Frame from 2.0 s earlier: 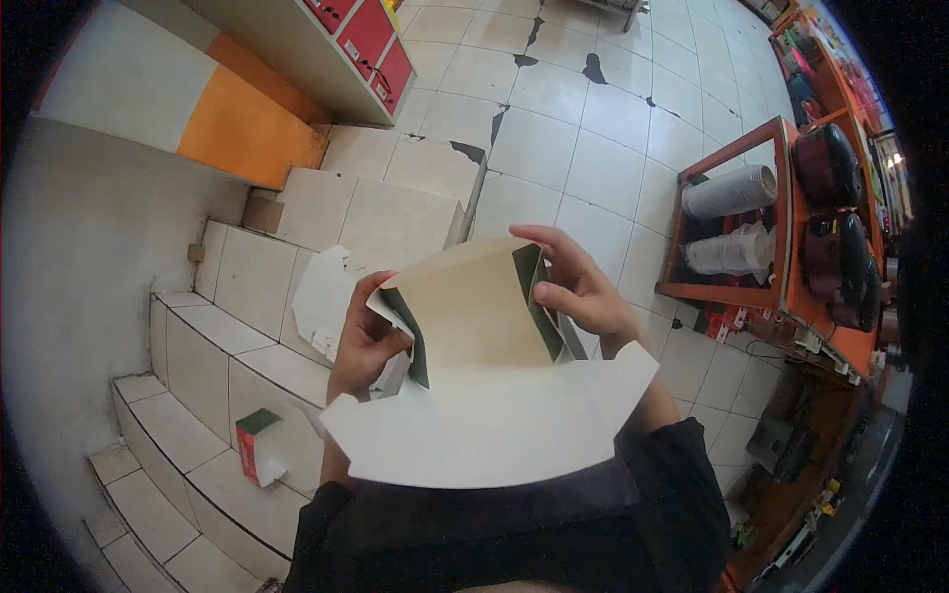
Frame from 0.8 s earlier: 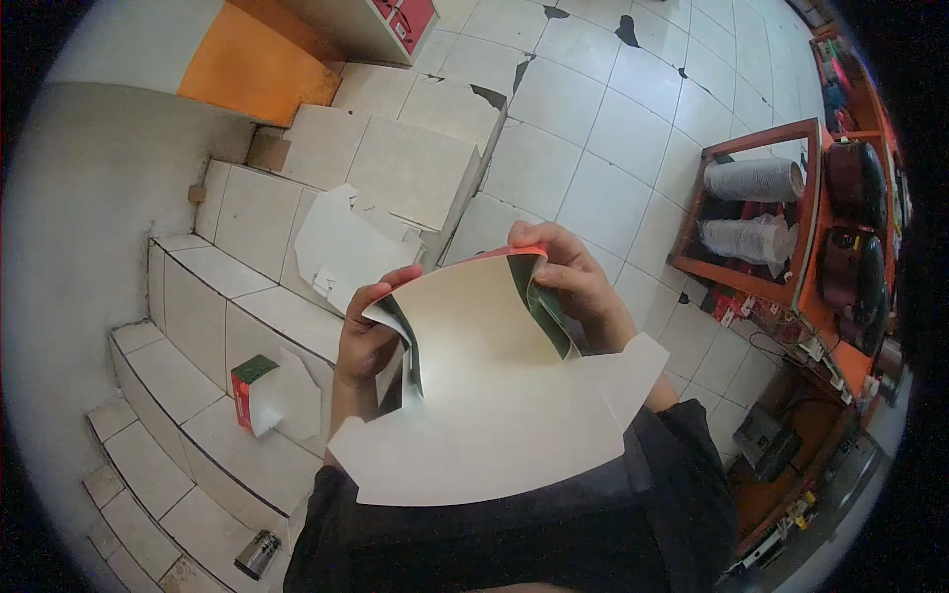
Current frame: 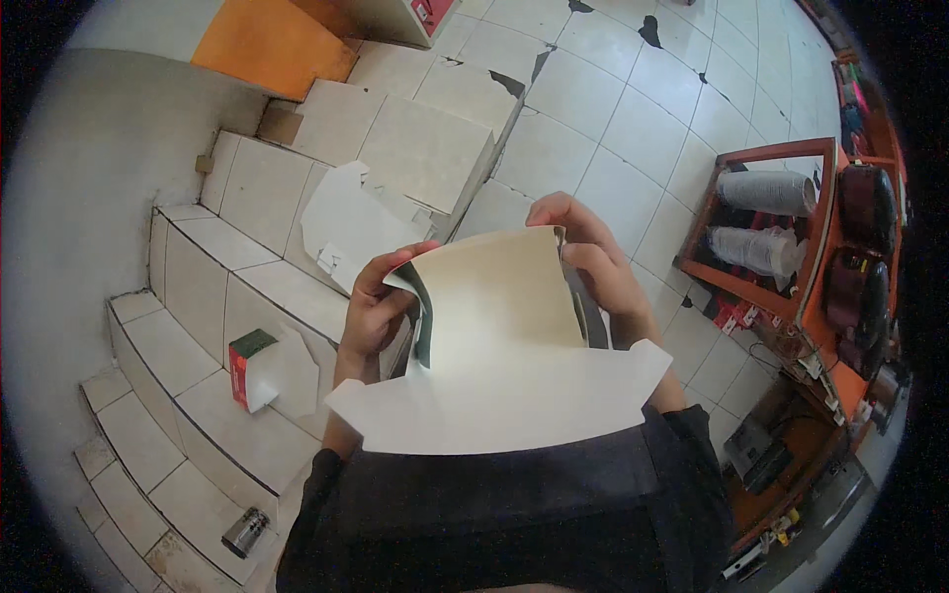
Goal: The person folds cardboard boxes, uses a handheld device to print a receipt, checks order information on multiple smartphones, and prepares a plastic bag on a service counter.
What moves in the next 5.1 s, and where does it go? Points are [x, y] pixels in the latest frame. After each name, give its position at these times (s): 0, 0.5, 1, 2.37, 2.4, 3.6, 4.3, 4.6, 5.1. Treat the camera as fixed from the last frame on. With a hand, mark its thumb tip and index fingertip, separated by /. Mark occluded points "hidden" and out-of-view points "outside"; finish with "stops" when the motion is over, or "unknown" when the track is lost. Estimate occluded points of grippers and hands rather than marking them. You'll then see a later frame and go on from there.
red, green and white cardboard food box: [497, 341] [497, 370] [492, 376] [495, 386] [495, 386] [412, 376] [341, 321] [371, 275] [378, 233]
left hand: [409, 296]/[403, 251] [428, 305]/[433, 259] [425, 317]/[429, 274] [423, 294]/[447, 275] [422, 294]/[446, 275] [347, 302]/[374, 284] [291, 308]/[296, 284] [301, 270]/[314, 258] [362, 244]/[344, 228]
right hand: [566, 258]/[537, 227] [511, 324]/[466, 289] [486, 327]/[462, 303] [467, 326]/[442, 297] [467, 328]/[440, 299] [385, 322]/[348, 313] [375, 179]/[374, 173] [456, 154]/[454, 149] [651, 208]/[648, 210]

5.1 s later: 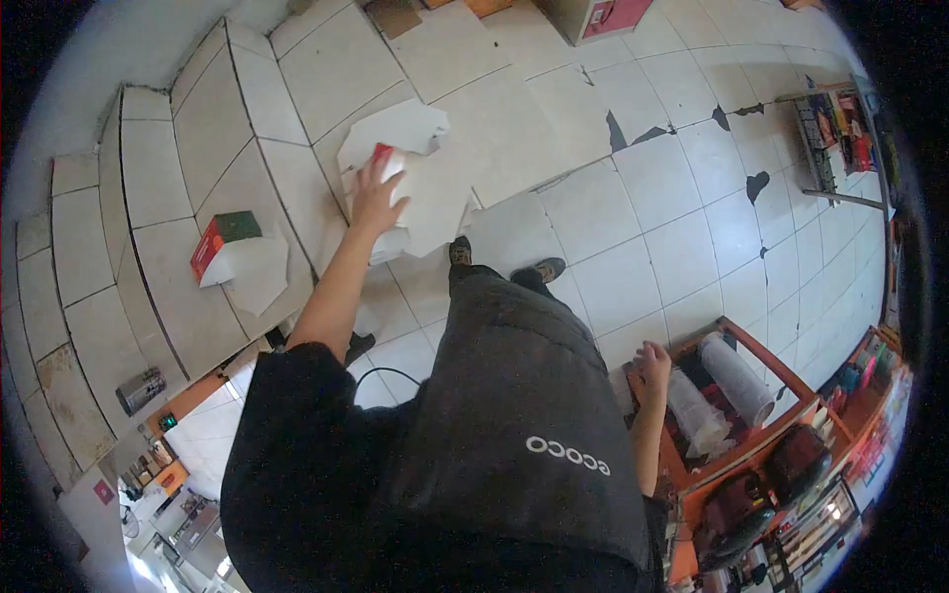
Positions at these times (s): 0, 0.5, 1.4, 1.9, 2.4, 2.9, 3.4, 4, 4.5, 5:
red, green and white cardboard food box: [418, 196] [370, 202] hidden hidden hidden hidden hidden hidden hidden hidden
left hand: [398, 195]/[391, 169] [346, 241]/[341, 232] [800, 184]/[795, 180] [834, 214]/[828, 211] [882, 245]/[880, 243] [884, 244]/[882, 243] unknown
right hand: [647, 341]/[643, 338] [755, 292]/[750, 286] [827, 296]/[823, 293] [844, 323]/[840, 323] [854, 327]/[851, 329] [886, 315]/[884, 315] [885, 312]/[884, 313] unknown

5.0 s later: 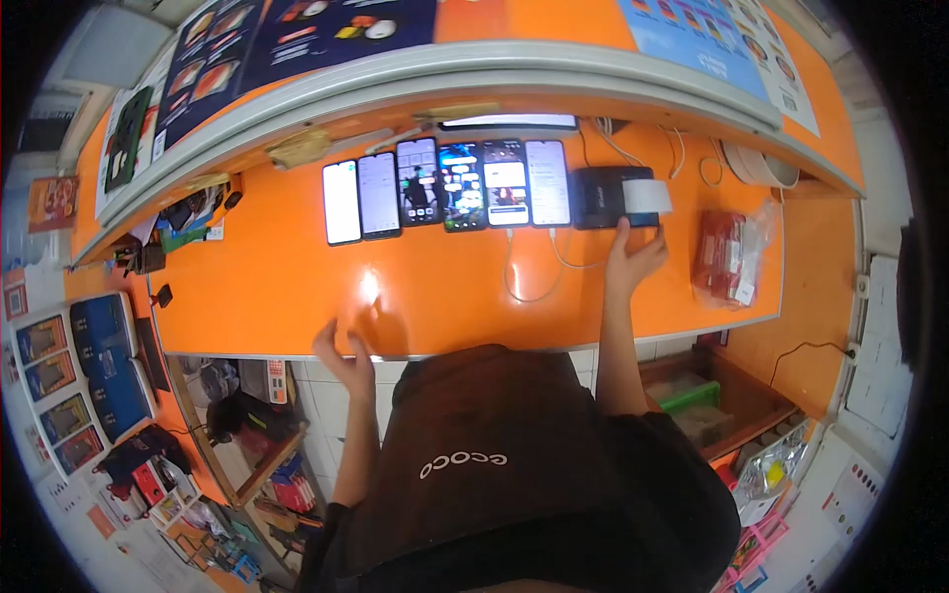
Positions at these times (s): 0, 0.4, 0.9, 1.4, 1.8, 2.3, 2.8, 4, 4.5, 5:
long white paper receipt: [647, 196] [599, 159] [589, 213] [591, 204] [688, 186] [665, 186] [647, 185] [645, 182] [644, 179] [633, 173]
left hand: [351, 332]/[334, 324] [552, 259]/[569, 228] [578, 257]/[583, 242] [578, 255]/[588, 234] [574, 248]/[599, 210] stops
right hand: [618, 217]/[652, 220] [587, 192]/[598, 189] [567, 243]/[572, 238] [579, 232]/[585, 226] [733, 194]/[732, 196] [708, 188]/[694, 175] [653, 190]/[656, 181] [652, 185]/[654, 188] [651, 182]/[653, 187] [615, 190]/[612, 190]

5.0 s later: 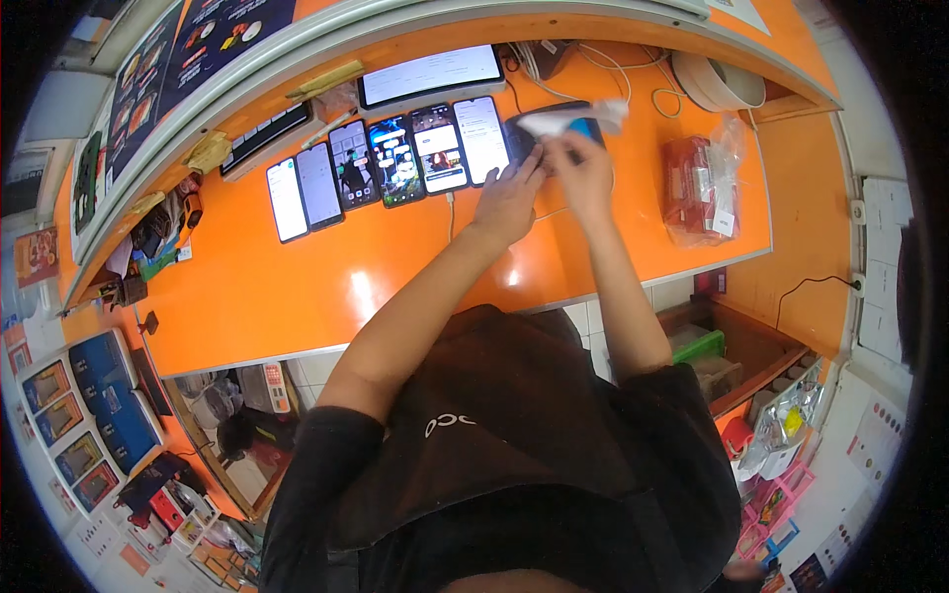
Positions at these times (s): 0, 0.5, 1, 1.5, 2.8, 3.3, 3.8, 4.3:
long white paper receipt: [571, 119] [509, 150] [516, 113] [512, 282] [634, 567] [663, 586] outside outside
left hand: [528, 207]/[544, 159] [518, 215]/[542, 161] [526, 218]/[548, 168] [524, 202]/[554, 164] [685, 562]/[684, 555] [698, 587]/[696, 583] outside outside
right hand: [553, 140]/[552, 141] [559, 163]/[571, 134] [525, 132]/[536, 126] [511, 303]/[511, 289] [591, 573]/[588, 568] [622, 589]/[620, 585] outside outside

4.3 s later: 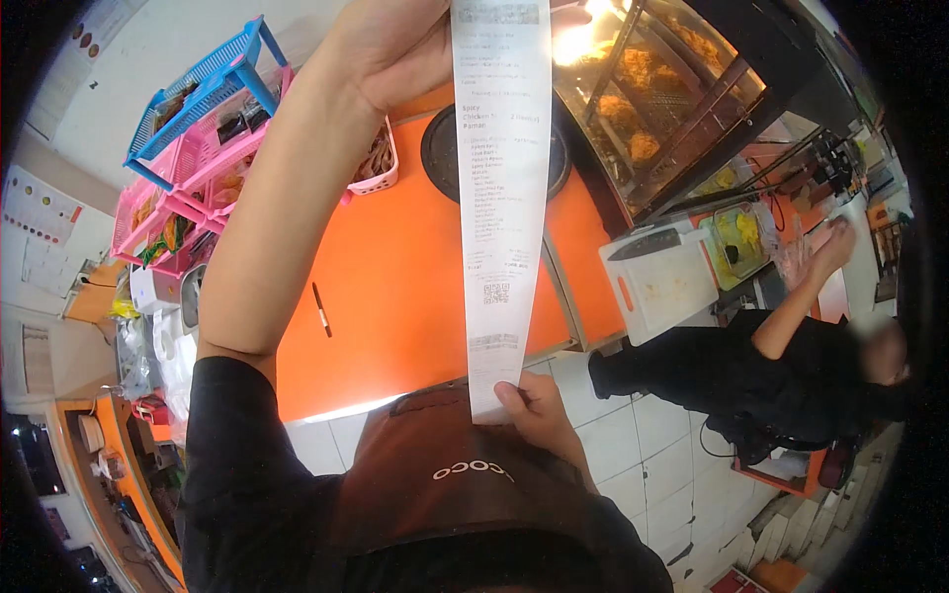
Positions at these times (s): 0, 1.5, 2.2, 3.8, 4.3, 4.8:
long white paper receipt: [503, 200] [319, 215] [256, 254] [226, 249] [332, 204] [331, 206]
right hand: [497, 386]/[486, 373] [419, 398]/[410, 384] [386, 404]/[378, 389] [373, 402]/[369, 391] [373, 407]/[368, 395] [373, 411]/[368, 401]

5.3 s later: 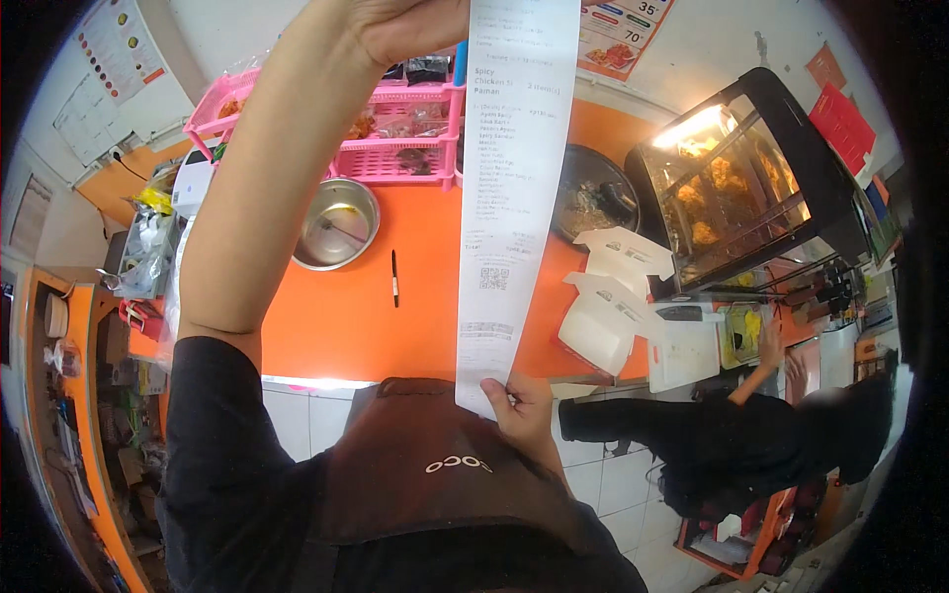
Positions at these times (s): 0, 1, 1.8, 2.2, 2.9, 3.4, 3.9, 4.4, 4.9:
long white paper receipt: [513, 193] [510, 190] [522, 159] [457, 344] [320, 307] [236, 261] [229, 257] [234, 254] [217, 273]
right hand: [484, 381]/[483, 374] [486, 378]/[482, 368] [489, 356]/[486, 344] [480, 332]/[468, 321] [325, 301]/[326, 303] [285, 303]/[284, 310] [277, 296]/[278, 304] [291, 287]/[286, 303] [319, 213]/[322, 206]

